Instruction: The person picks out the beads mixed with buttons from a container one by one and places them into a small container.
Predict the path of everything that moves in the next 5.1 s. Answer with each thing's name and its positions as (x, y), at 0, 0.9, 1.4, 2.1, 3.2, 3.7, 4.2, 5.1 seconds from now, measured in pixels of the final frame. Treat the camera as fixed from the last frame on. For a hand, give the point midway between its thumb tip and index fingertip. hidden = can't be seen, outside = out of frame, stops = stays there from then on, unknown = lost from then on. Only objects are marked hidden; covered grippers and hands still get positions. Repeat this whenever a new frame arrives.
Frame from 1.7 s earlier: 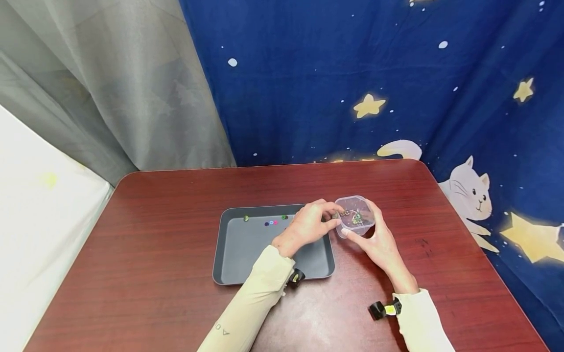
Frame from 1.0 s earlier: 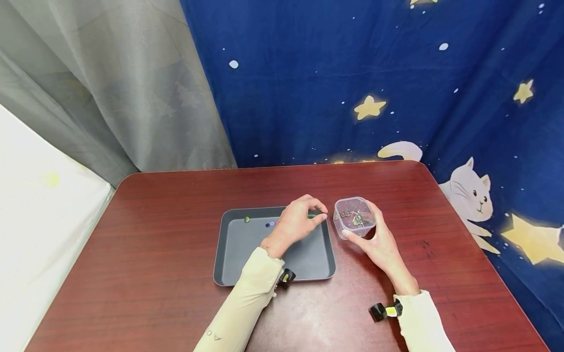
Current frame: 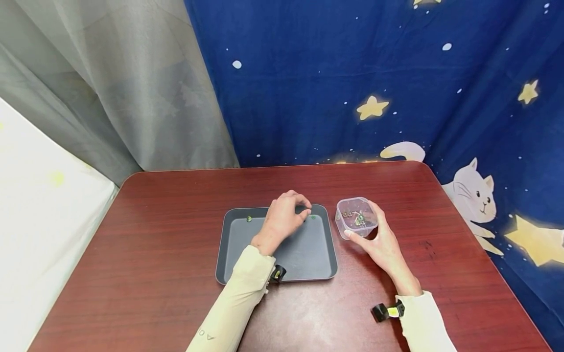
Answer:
small yellow-green bead: (249, 219) (249, 219) hidden hidden (247, 218) (255, 219) (263, 209) (281, 205)
left hand: (305, 211) (287, 213) (275, 217) (254, 218) (243, 219) (250, 220) (259, 212) (278, 209)

